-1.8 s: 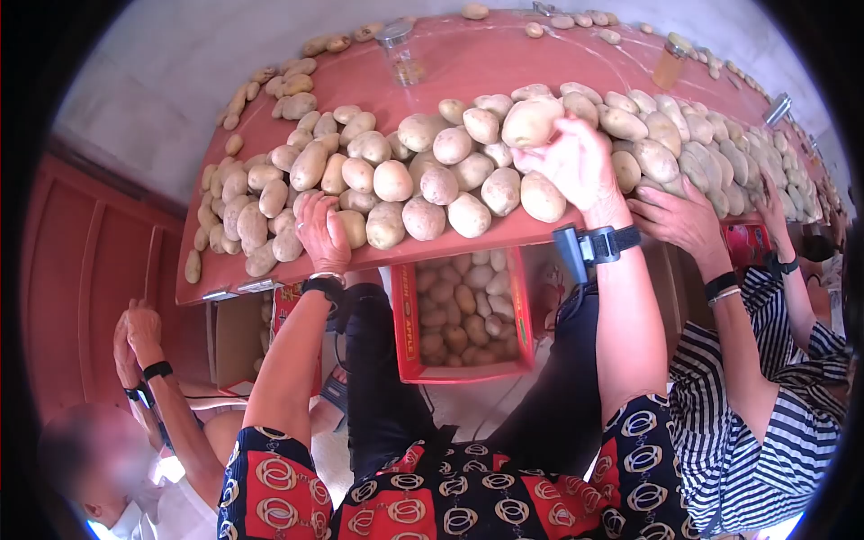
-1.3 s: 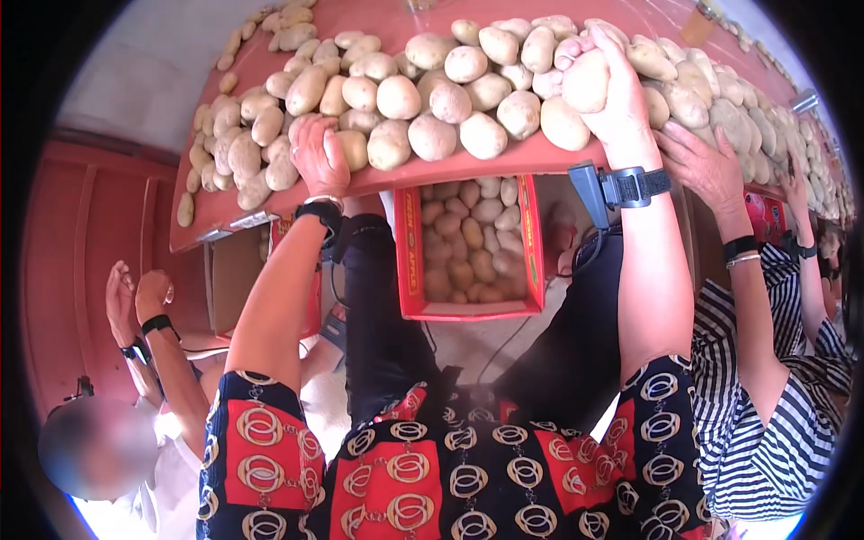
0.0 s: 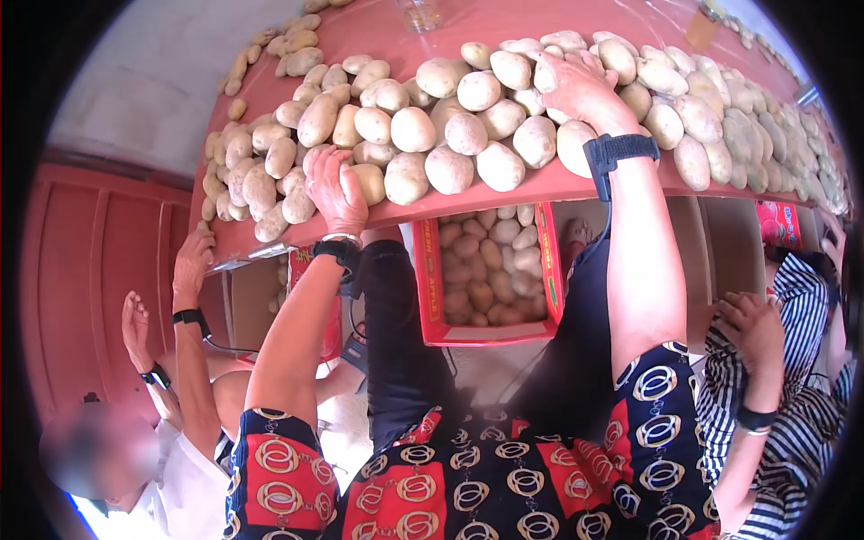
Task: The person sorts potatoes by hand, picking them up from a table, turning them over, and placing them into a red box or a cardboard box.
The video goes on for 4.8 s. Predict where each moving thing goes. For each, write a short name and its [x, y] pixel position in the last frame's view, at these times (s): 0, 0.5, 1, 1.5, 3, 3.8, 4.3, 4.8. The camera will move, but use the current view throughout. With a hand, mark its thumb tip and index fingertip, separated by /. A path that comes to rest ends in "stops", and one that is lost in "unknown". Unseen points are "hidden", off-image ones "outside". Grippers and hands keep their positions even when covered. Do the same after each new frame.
pale oblong potato: [548, 73] [546, 65] [567, 78] [586, 93] [559, 96] [449, 294] [408, 311] [407, 311]
left hand: [345, 167]/[345, 154] [345, 167]/[346, 153] [345, 165]/[348, 152] [346, 166]/[347, 154] [351, 167]/[344, 149] [451, 344]/[421, 262] [403, 337]/[394, 268] [410, 338]/[400, 272]
right hand: [547, 93]/[536, 47] [537, 47]/[532, 15] [569, 73]/[555, 53] [577, 47]/[575, 61] [543, 94]/[568, 61] [489, 226]/[461, 222] [447, 242]/[440, 237] [433, 247]/[438, 235]

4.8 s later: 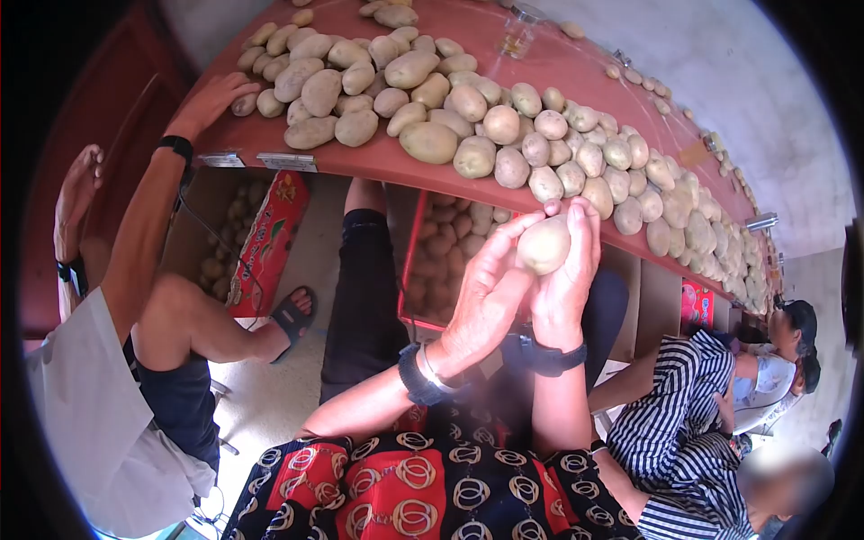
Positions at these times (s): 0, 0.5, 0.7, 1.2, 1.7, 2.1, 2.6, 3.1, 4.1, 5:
pale oblong potato: [544, 246] [528, 258] [482, 286] hidden hidden hidden hidden hidden hidden hidden
round tan potato: [551, 124] [551, 124] [551, 124] [551, 124] [558, 147] [577, 154] [606, 157] [592, 173] [591, 167] [584, 172]
left hand: [527, 271]/[537, 216] [386, 148]/[398, 171] [424, 116]/[416, 114] [451, 131]/[448, 116] stops
right hand: [583, 208]/[574, 203] [539, 216]/[534, 217] [544, 216]/[538, 214] [596, 155]/[608, 147] [577, 156]/[596, 145] [604, 168]/[634, 129] [655, 181]/[686, 140] [662, 161]/[651, 162] [646, 148]/[637, 145] [648, 155]/[640, 154]

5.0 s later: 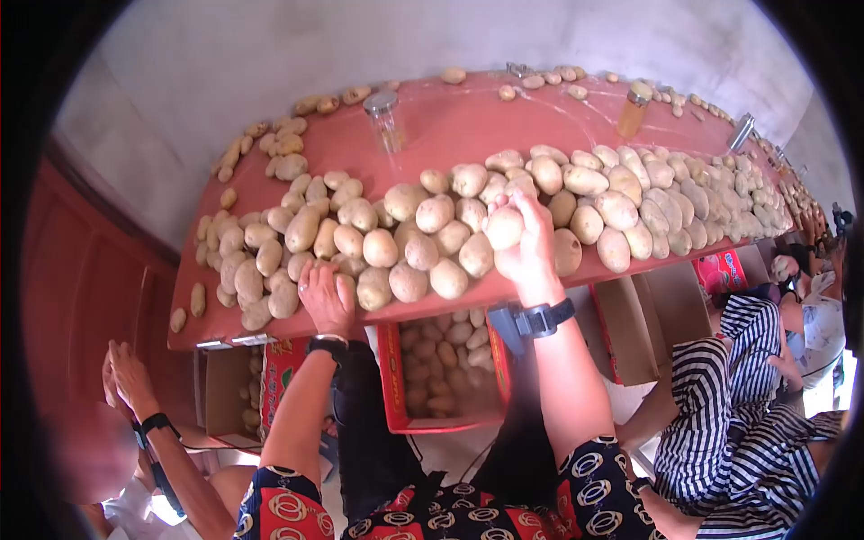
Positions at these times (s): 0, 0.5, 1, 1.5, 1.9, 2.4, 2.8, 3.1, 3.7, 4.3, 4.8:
pinkish speckled potato: [421, 251] [421, 251] [421, 251] [421, 251] [421, 251] [421, 251] [421, 251] [421, 251] [421, 251] [419, 250] [464, 215]
right hand: [520, 191]/[512, 196] [509, 189]/[502, 197] [523, 191]/[516, 195] [527, 189]/[520, 196] [522, 191]/[516, 193] [524, 191]/[517, 196] [522, 190]/[516, 195] [515, 191]/[508, 197] [433, 257]/[430, 241] [407, 264]/[420, 235] [477, 190]/[455, 192]

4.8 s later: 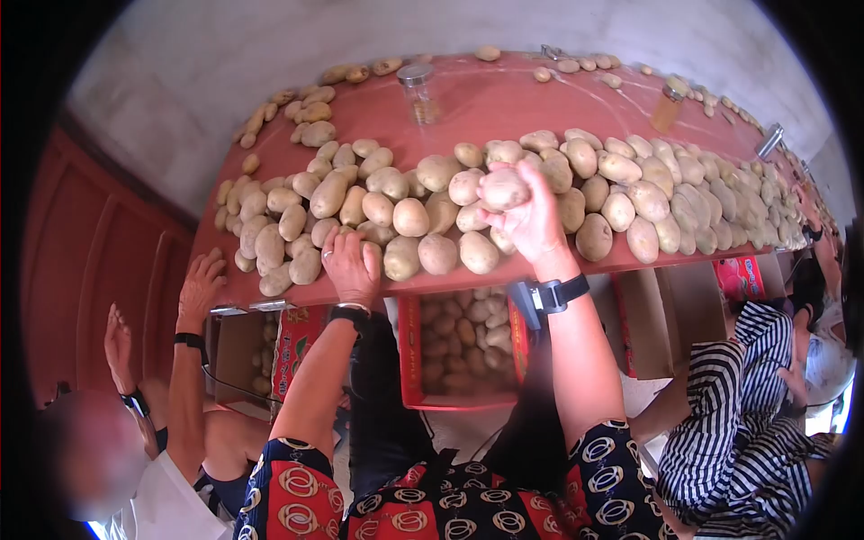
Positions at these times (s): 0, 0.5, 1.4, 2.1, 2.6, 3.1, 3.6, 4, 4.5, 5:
pinkish speckled potato: [502, 189] [521, 201] [520, 205] [511, 199] [513, 205] [512, 210] [515, 208] [488, 245] hidden hidden
right hand: [519, 165]/[494, 165] [549, 168]/[524, 175] [545, 171]/[525, 177] [526, 183]/[515, 169] [527, 172]/[516, 174] [524, 170]/[506, 174] [529, 171]/[511, 174] [476, 211]/[466, 222] [466, 197]/[470, 167] [459, 202]/[456, 171]

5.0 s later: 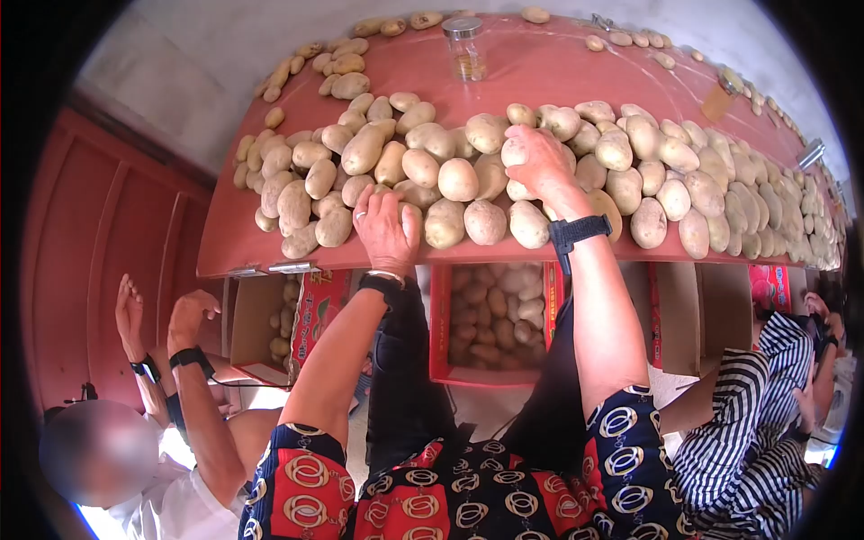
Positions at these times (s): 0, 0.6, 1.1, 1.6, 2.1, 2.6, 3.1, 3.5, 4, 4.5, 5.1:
round pale pink potato: [517, 153] [580, 176] [596, 191] [585, 190] [600, 186] [616, 186] [596, 174] [598, 193] [549, 276] hidden hidden
right hand: [512, 168]/[510, 134] [596, 140]/[580, 146] [609, 156]/[592, 159] [602, 152]/[579, 157] [615, 149]/[598, 152] [644, 150]/[604, 151] [595, 167]/[593, 148] [606, 156]/[587, 151] [588, 173]/[563, 188] [513, 185]/[510, 157] [449, 192]/[438, 161]

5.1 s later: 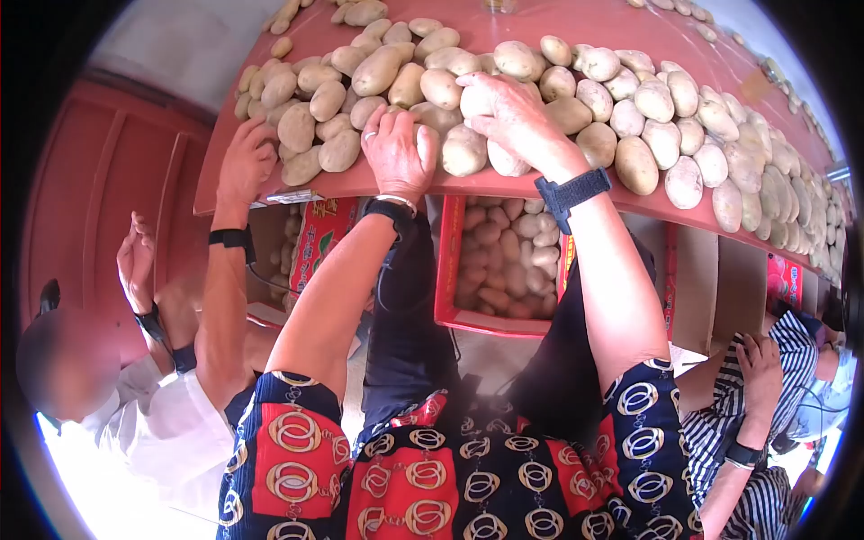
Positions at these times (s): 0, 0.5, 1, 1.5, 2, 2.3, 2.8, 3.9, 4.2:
smooth round peach-toned potato: [478, 101] [604, 92] [654, 141] [652, 143] [650, 150] [645, 155] [560, 269] hidden hidden
right hand: [474, 114]/[463, 81] [595, 70]/[585, 48] [636, 136]/[646, 101] [631, 149]/[648, 98] [654, 119]/[648, 118] [645, 121]/[636, 123] [569, 193]/[568, 190] [621, 139]/[673, 126] [621, 135]/[672, 123]

